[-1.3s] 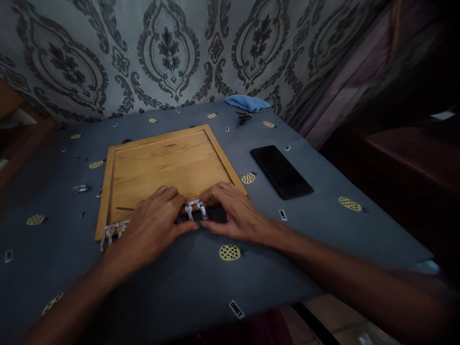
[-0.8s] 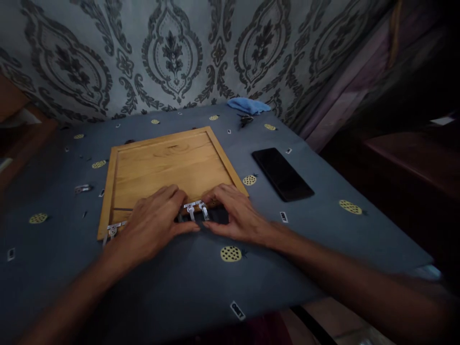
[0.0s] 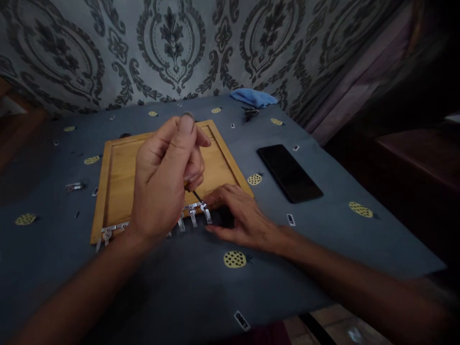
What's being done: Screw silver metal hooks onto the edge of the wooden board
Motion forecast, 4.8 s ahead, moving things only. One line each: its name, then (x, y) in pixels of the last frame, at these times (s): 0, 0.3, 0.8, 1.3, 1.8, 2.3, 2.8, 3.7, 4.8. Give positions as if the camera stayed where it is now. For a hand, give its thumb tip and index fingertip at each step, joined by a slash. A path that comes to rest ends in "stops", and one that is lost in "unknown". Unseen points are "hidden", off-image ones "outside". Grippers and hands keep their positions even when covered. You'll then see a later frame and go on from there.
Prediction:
yellow and black screwdriver: (193, 191) (198, 195) hidden hidden hidden (180, 190) (180, 206) (184, 208) (198, 201)
left hand: (203, 107)/(208, 148) (202, 124)/(217, 155) (228, 137)/(239, 158) (246, 173)/(273, 166) (243, 167)/(255, 165) (192, 136)/(196, 136) (187, 139)/(188, 140) (202, 149)/(209, 156) (208, 146)/(215, 147)
right hand: (205, 226)/(207, 208) (205, 227)/(207, 209) (205, 225)/(207, 208) (204, 224)/(207, 205) (204, 224)/(205, 204) (205, 224)/(204, 202) (204, 228)/(200, 198) (201, 212)/(189, 199) (218, 196)/(203, 183)

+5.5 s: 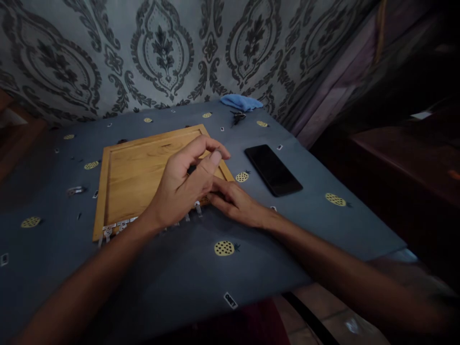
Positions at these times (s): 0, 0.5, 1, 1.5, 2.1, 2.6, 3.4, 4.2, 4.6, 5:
yellow and black screwdriver: (193, 170) (180, 165) (194, 193) (196, 188) (189, 191) (178, 197) (185, 185) (147, 166) (149, 170) (150, 171)
left hand: (222, 150)/(227, 160) (198, 135)/(205, 153) (214, 133)/(212, 151) (217, 149)/(225, 146) (226, 125)/(222, 153) (173, 105)/(185, 143) (183, 131)/(192, 143) (141, 134)/(132, 137) (143, 144)/(138, 147) (133, 135)/(129, 133)
right hand: (206, 197)/(194, 192) (204, 198)/(194, 194) (205, 198)/(198, 196) (207, 198)/(198, 196) (206, 199)/(196, 195) (208, 192)/(196, 180) (208, 196)/(199, 183) (202, 228)/(189, 191) (202, 223)/(193, 194) (201, 221)/(192, 192)

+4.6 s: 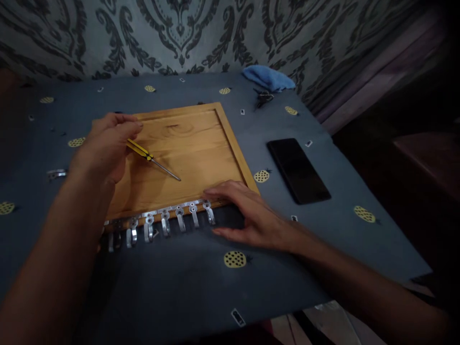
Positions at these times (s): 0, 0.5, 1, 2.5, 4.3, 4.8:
left hand: (143, 122)/(135, 125) (128, 109)/(122, 104) (96, 175)/(96, 165) unknown
right hand: (212, 230)/(203, 195) (208, 225)/(202, 191) (204, 218)/(200, 194) (208, 217)/(201, 199) (205, 225)/(200, 200) (207, 224)/(200, 199)

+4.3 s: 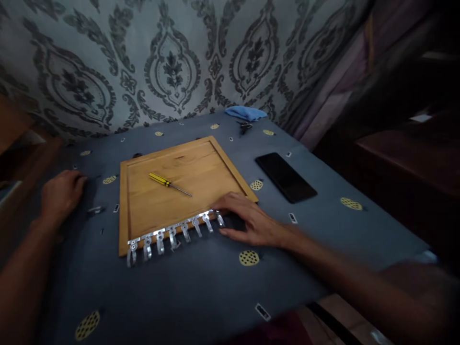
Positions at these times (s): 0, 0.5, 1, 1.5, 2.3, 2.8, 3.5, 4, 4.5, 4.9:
small screw: hidden (137, 187) (204, 208) (213, 209) (217, 211) (217, 212) hidden hidden hidden hidden
right hand: (218, 230)/(211, 210) (220, 230)/(210, 209) (221, 230)/(210, 210) (224, 230)/(212, 207) (235, 221)/(215, 202) (237, 221)/(215, 203) (238, 221)/(216, 204) (237, 218)/(220, 220) stops

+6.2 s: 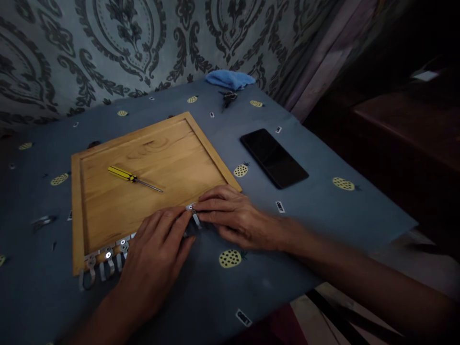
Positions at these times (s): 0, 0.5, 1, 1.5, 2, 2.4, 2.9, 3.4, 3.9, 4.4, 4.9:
yellow and black screwdriver: (133, 178) (133, 178) (133, 178) (132, 178) (130, 177) (96, 182) (68, 201) (144, 209) (156, 210) (164, 207) (174, 196)
left hand: (190, 232)/(194, 212) (190, 233)/(193, 211) (145, 199)/(149, 186) (125, 184)/(137, 175) (117, 188)/(121, 186) (92, 182)/(91, 177) (80, 195)/(80, 193) (148, 204)/(150, 199) (155, 206)/(159, 202) (168, 209)/(168, 200) (179, 198)/(185, 169)

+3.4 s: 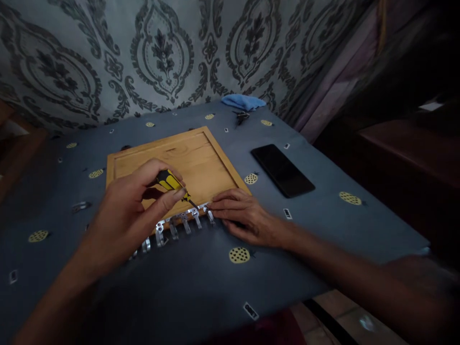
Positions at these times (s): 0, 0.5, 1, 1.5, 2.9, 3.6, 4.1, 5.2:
yellow and black screwdriver: (180, 192) (190, 193) (193, 194) (202, 186) (208, 185) (207, 185) (210, 184) (199, 180)
left hand: (185, 188)/(185, 186) (190, 189)/(192, 188) (197, 195)/(196, 189) (206, 188)/(212, 166) (210, 188)/(224, 162) (208, 189)/(221, 163) (208, 190)/(225, 162) (201, 182)/(216, 152)

